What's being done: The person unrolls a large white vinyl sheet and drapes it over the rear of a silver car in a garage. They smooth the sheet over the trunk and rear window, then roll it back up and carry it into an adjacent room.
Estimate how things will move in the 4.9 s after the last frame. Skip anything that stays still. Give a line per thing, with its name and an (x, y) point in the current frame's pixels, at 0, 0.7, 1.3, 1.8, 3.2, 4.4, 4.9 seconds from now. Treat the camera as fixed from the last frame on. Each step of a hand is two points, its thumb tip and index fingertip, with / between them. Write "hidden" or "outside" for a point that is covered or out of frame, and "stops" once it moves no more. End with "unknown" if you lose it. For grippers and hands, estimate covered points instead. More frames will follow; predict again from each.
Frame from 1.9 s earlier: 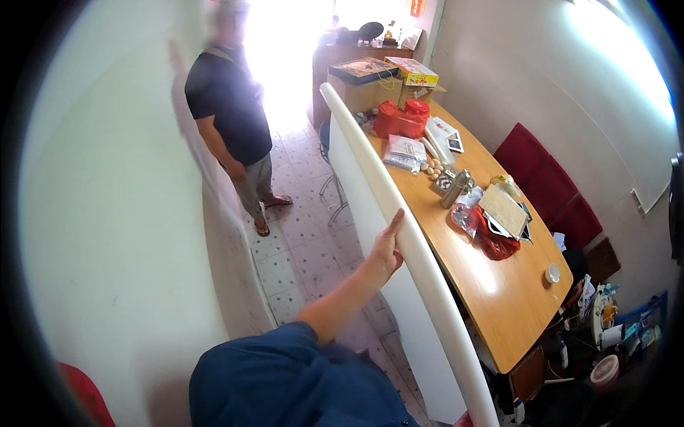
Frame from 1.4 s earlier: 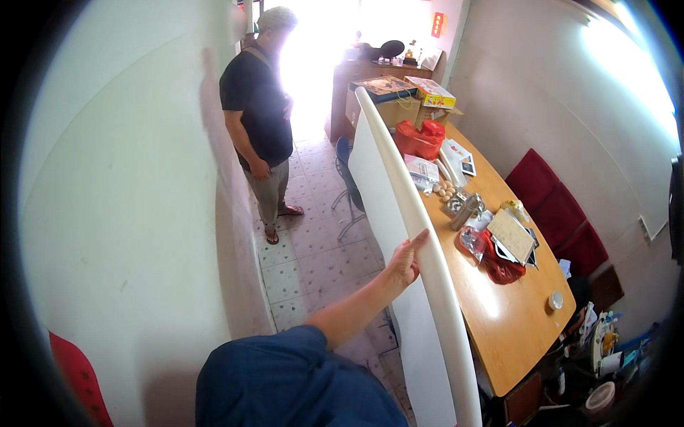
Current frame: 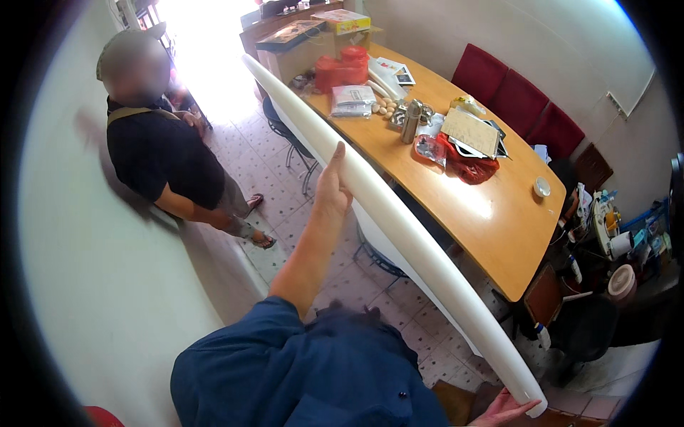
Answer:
white vinyl sheet roll: (390, 217) (390, 205) (328, 130) (305, 91) (293, 35) (322, 25) (314, 38)
left hand: (336, 147)/(344, 150) (324, 127)/(334, 129) (282, 82)/(292, 78) (256, 49)/(273, 46) (272, 5)/(283, 4) outside (326, 1)/(333, 6)
right hand: (530, 397)/(538, 386) (542, 396)/(539, 372) (526, 413)/(519, 380) (489, 359)/(510, 341) (337, 176)/(356, 169) (304, 118)/(322, 122) (278, 126)/(296, 128)

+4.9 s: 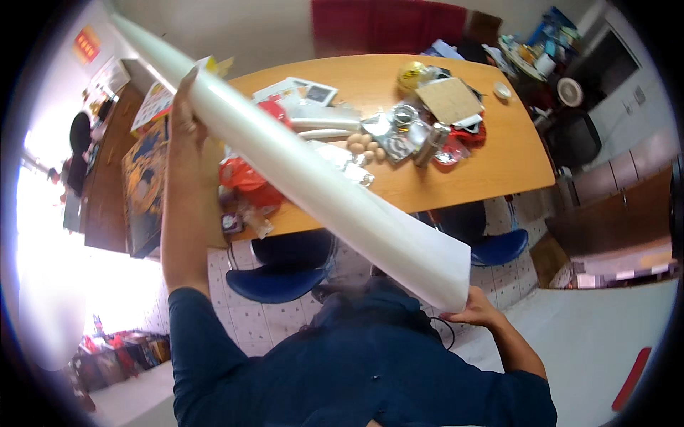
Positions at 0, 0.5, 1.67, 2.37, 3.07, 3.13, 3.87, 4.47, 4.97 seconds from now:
white vinyl sheet roll: (294, 171) (384, 148) (389, 95) (427, 135) (561, 149) (569, 146) (554, 160) (563, 158) (551, 164)
left hand: (194, 72)/(207, 72) (325, 30)/(326, 32) (344, 46)/(340, 49) (383, 43)/(389, 46) (532, 108)/(518, 104) (536, 113)/(522, 108) (518, 136)/(511, 139) (518, 177)/(510, 169) (516, 291)/(511, 290)
right hand: (446, 318)/(445, 292) (487, 304)/(485, 279) (486, 297)/(498, 266) (511, 292)/(501, 279) (544, 306)/(540, 299) (547, 306)/(545, 300) (547, 276)/(545, 272) (536, 252)/(532, 250) (531, 254)/(531, 249)

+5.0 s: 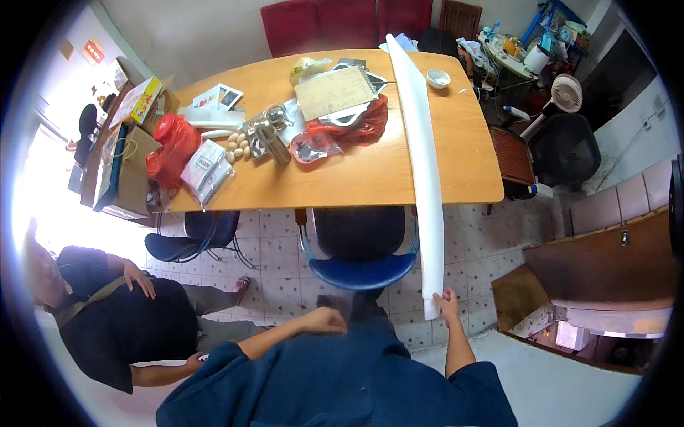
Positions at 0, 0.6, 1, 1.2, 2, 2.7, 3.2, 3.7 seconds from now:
white vinyl sheet roll: (425, 165) (398, 177) stops
left hand: (344, 333)/(343, 329) (327, 355)/(331, 352) (334, 352)/(336, 348) (338, 353)/(339, 349) (326, 364)/(328, 355) (298, 369)/(298, 365) (281, 367)/(279, 365) (277, 411)/(282, 404)
right hand: (435, 296)/(445, 290) (417, 343)/(419, 339) (397, 329)/(396, 325) (391, 318)/(389, 313) (405, 353)/(407, 346) (387, 349)/(392, 339) (373, 339)/(373, 331) (305, 310)/(318, 313)

